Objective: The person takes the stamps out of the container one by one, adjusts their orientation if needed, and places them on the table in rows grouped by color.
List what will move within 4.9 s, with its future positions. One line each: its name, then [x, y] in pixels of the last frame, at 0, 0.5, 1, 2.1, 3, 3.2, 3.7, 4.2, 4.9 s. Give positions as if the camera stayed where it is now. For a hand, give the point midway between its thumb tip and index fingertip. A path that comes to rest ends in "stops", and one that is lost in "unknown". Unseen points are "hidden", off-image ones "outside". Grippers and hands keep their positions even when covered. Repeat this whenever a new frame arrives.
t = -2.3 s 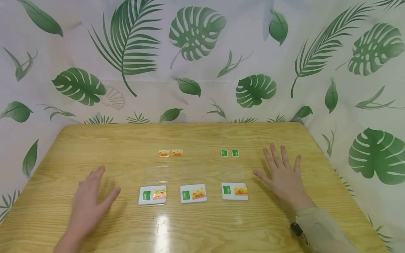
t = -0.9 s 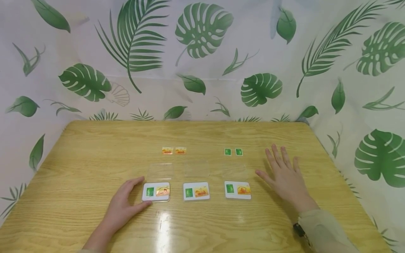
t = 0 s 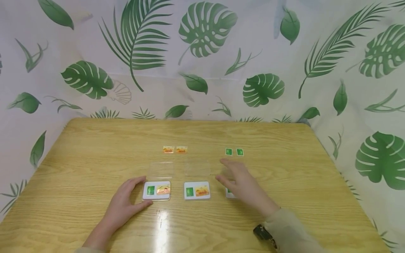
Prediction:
green stamp: [151, 190] [151, 190] [151, 190] [151, 190] [150, 190] [150, 191] [152, 189] [165, 180] [185, 168]
right hand: [223, 164] [197, 171] [178, 177] [162, 185] [162, 185] [162, 185] [163, 184] [175, 176] [193, 166]

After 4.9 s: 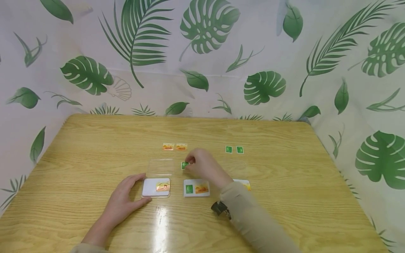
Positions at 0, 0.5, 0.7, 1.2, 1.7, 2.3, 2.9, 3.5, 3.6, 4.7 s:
green stamp: [185, 165] [200, 158] [208, 154] [219, 149] stops
right hand: [193, 163] [208, 156] [214, 153] [225, 147] [227, 146] [226, 147] [226, 147] [226, 146] [226, 146] [198, 160]

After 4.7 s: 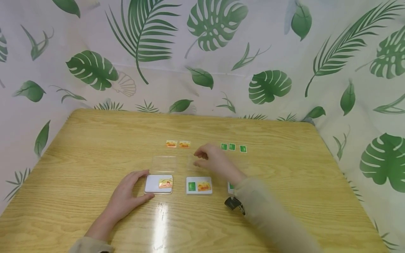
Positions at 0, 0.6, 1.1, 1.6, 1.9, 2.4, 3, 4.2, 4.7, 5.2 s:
orange and yellow stamp: [165, 183] [165, 183] [165, 183] [165, 183] [166, 184] [165, 184] [166, 183] [172, 168] [183, 157] [192, 147]
right hand: [201, 158] [182, 175] [180, 176] [180, 177] [179, 177] [180, 177] [180, 175] [186, 164] [195, 152] [201, 142]

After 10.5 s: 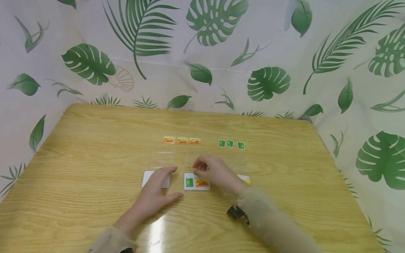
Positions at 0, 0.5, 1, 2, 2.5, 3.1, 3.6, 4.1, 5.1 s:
green stamp: [189, 183] [189, 183] [189, 183] [189, 182] [190, 181] [193, 176] [203, 164] [212, 149] [213, 142]
right hand: [201, 167] [198, 174] [197, 177] [197, 177] [197, 176] [200, 172] [210, 160] [218, 147] [219, 141]

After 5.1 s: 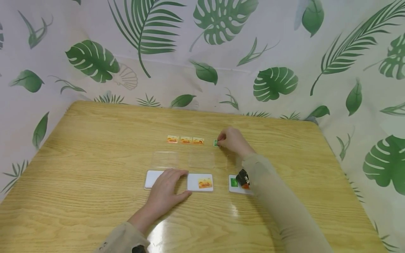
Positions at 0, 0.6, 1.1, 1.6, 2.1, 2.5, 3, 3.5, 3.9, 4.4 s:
right hand: [223, 141] [223, 141] [223, 140] [223, 140] [213, 161] [213, 176] [214, 177] [214, 177] [214, 178] [214, 175]

